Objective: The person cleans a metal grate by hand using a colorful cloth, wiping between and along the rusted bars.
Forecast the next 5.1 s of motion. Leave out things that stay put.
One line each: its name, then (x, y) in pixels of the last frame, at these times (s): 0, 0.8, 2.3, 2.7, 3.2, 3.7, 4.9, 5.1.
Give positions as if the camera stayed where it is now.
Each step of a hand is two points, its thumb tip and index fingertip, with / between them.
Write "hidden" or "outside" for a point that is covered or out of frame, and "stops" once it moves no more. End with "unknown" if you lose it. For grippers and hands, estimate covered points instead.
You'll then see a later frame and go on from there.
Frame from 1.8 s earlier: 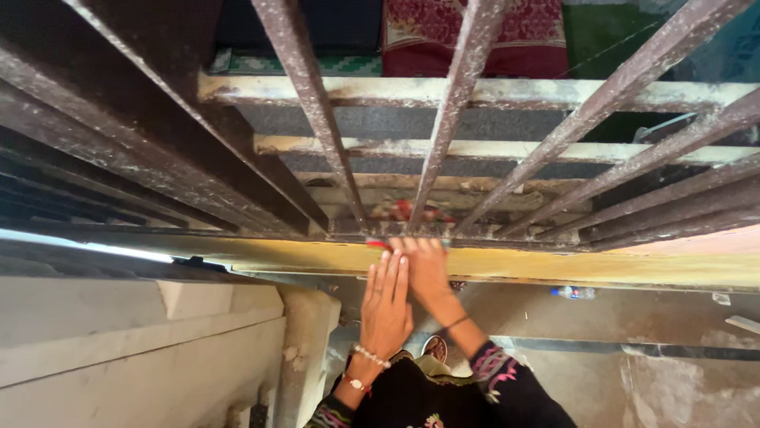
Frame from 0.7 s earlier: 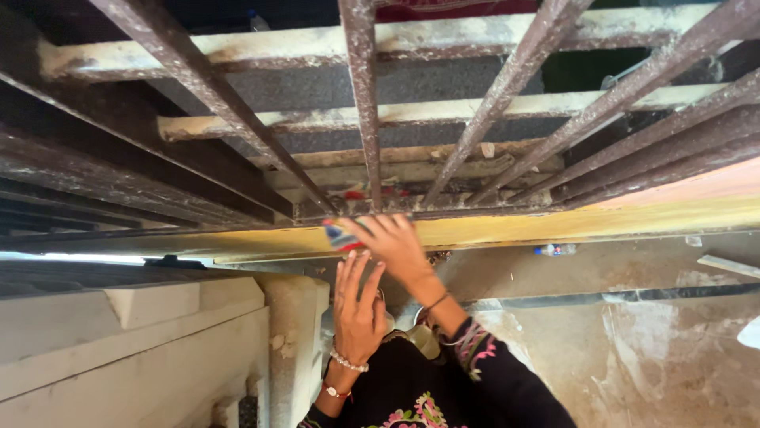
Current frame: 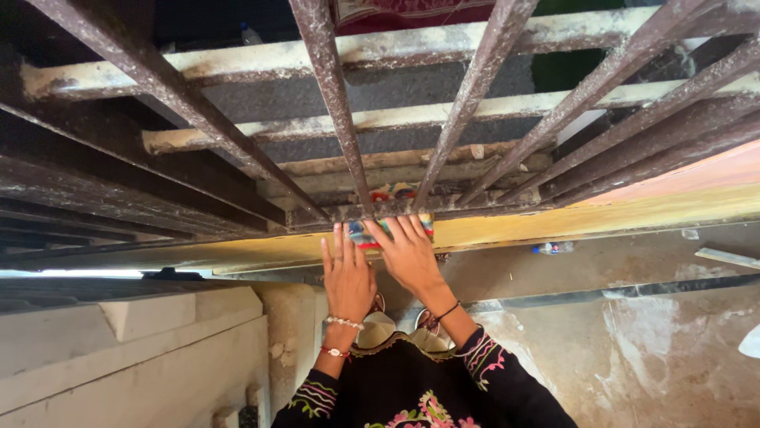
colorful cleaning cloth: (387, 231) (396, 226) (393, 218) (371, 218) (459, 238) (468, 263) (455, 227) (454, 230)
left hand: (370, 266)/(355, 236) (389, 265)/(387, 232) (376, 242)/(388, 219) (366, 238)/(368, 218) (449, 261)/(463, 243) (444, 234)/(440, 219) (409, 238)/(405, 232) (397, 257)/(398, 255)
right hand: (384, 244)/(370, 219) (404, 243)/(399, 218) (411, 260)/(406, 224) (391, 255)/(384, 223) (473, 267)/(480, 260) (485, 268)/(482, 248) (466, 228)/(477, 209) (442, 230)/(463, 217)

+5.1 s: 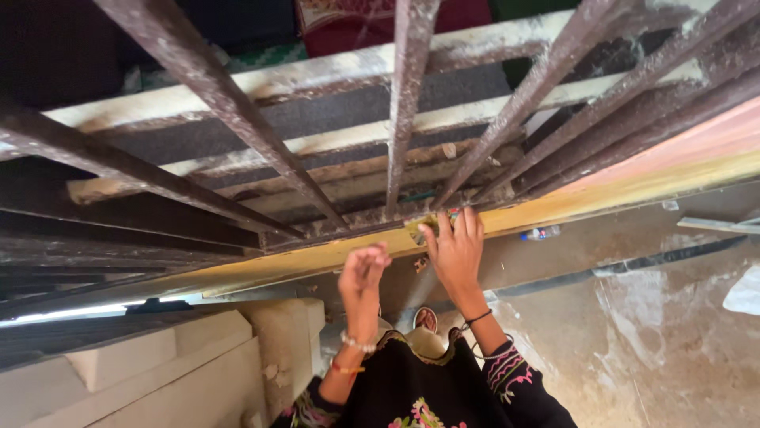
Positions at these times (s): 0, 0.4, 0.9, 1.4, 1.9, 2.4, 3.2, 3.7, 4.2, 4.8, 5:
colorful cleaning cloth: (435, 224) (365, 223) (464, 217) (348, 230) (457, 212) (331, 240) (504, 185) (504, 179) (517, 161) (477, 186) (473, 154)
left hand: (379, 258)/(380, 256) (368, 253)/(362, 238) (375, 258)/(349, 233) (358, 264)/(349, 242) (354, 266)/(351, 249) (341, 266)/(340, 251) (372, 258)/(373, 249) (361, 259)/(355, 236) (367, 263)/(362, 256) (359, 262)/(354, 261) (359, 263)/(355, 262)
right hand: (422, 226)/(442, 210) (359, 231)/(361, 219) (443, 219)/(457, 212) (353, 236)/(352, 226) (434, 217)/(450, 204) (348, 254)/(338, 241) (498, 186)/(499, 174) (493, 177)/(496, 176) (505, 168)/(515, 188) (452, 195)/(464, 207) (451, 162)/(467, 165)

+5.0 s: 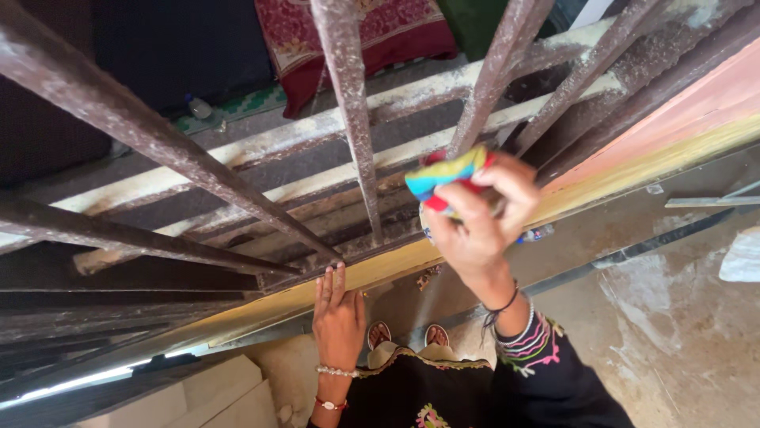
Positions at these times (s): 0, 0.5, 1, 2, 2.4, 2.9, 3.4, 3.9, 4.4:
colorful cleaning cloth: (449, 180) (410, 225) (373, 244) (384, 217) (359, 241) (438, 170) (450, 227) (470, 205) (493, 173)
right hand: (430, 189)/(444, 190) (394, 241)/(405, 245) (370, 257)/(367, 246) (370, 234)/(379, 230) (354, 251)/(353, 245) (415, 190)/(434, 175) (445, 237)/(451, 229) (462, 204)/(471, 200) (481, 183)/(495, 173)

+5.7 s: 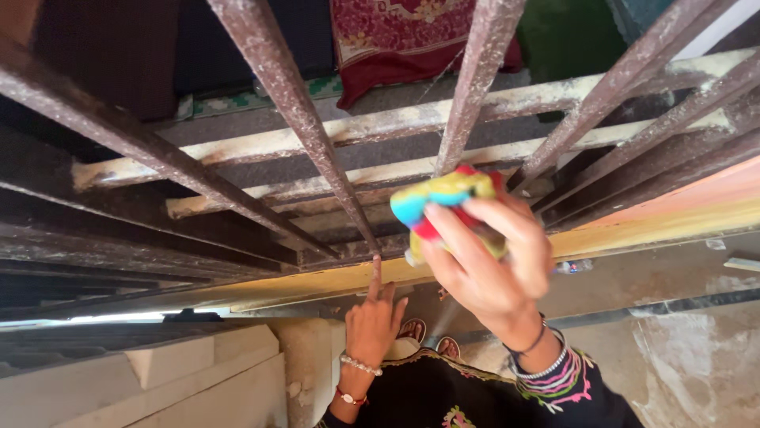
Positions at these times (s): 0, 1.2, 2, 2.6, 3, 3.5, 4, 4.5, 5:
colorful cleaning cloth: (442, 207) (431, 219) (364, 230) (277, 227) (321, 250) (306, 241) (214, 236) (282, 256) (217, 237)
left hand: (405, 300)/(391, 285) (433, 228)/(432, 227) (378, 232)/(372, 234) (288, 232)/(276, 239) (328, 252)/(324, 253) (311, 245)/(302, 245) (234, 235)/(212, 243) (294, 259)/(282, 262) (239, 244)/(216, 255)
right hand: (437, 221)/(439, 210) (501, 204)/(507, 199) (502, 204)/(506, 203) (503, 201)/(509, 199) (501, 200)/(506, 200) (499, 199)/(506, 200) (508, 202)/(514, 196) stops

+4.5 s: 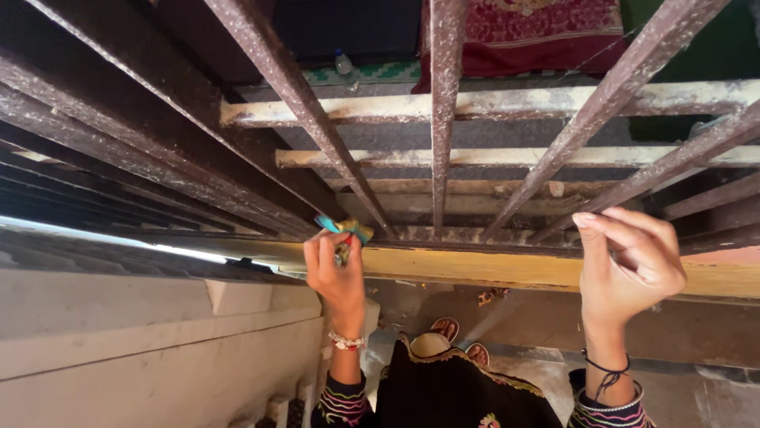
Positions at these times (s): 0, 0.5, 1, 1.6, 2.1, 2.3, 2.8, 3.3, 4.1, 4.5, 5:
colorful cleaning cloth: (343, 232) (296, 200) (346, 232) (375, 214) (412, 232) (437, 193) (449, 241) (513, 211) (614, 207) (548, 242) (707, 207)
left hand: (353, 237)/(342, 237) (312, 211)/(293, 216) (356, 238)/(348, 237) (390, 218)/(387, 215) (423, 244)/(423, 240) (452, 207)/(457, 200) (459, 256)/(462, 242) (522, 229)/(531, 222) (550, 262)/(572, 244) (521, 215)/(513, 209) (514, 217)/(505, 219)
right hand: (583, 222)/(591, 217) (584, 220)/(594, 211) (583, 217)/(592, 215) (583, 217)/(596, 214) (581, 216)/(593, 213) (584, 219)/(592, 215) (582, 223)/(591, 218) (564, 256)/(567, 245) (623, 223)/(648, 202) (553, 258)/(553, 247) (679, 214)/(724, 204)

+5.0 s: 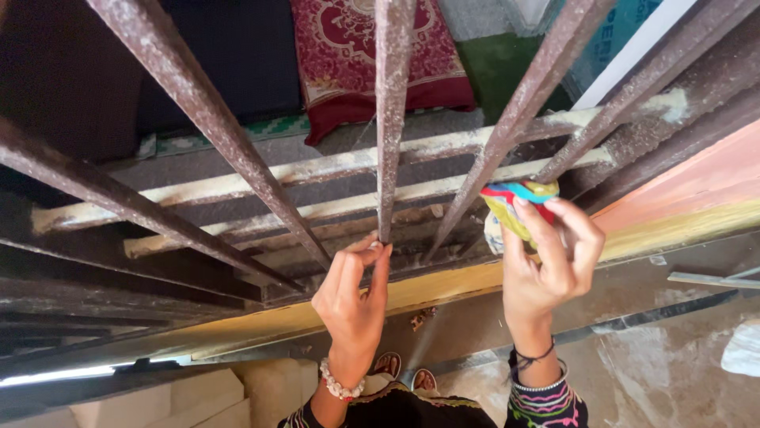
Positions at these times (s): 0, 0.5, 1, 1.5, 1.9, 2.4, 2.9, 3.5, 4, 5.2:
colorful cleaning cloth: (518, 206) (491, 241) (482, 231) (518, 201) (465, 244) (447, 261) hidden hidden (469, 274) (496, 219)
right hand: (505, 214)/(524, 203) (500, 251)/(503, 239) (489, 239)/(488, 234) (521, 208)/(529, 207) (478, 253)/(476, 247) (460, 268)/(457, 253) (378, 297)/(367, 281) (354, 310)/(351, 293) (485, 289)/(472, 273) (484, 229)/(493, 224)

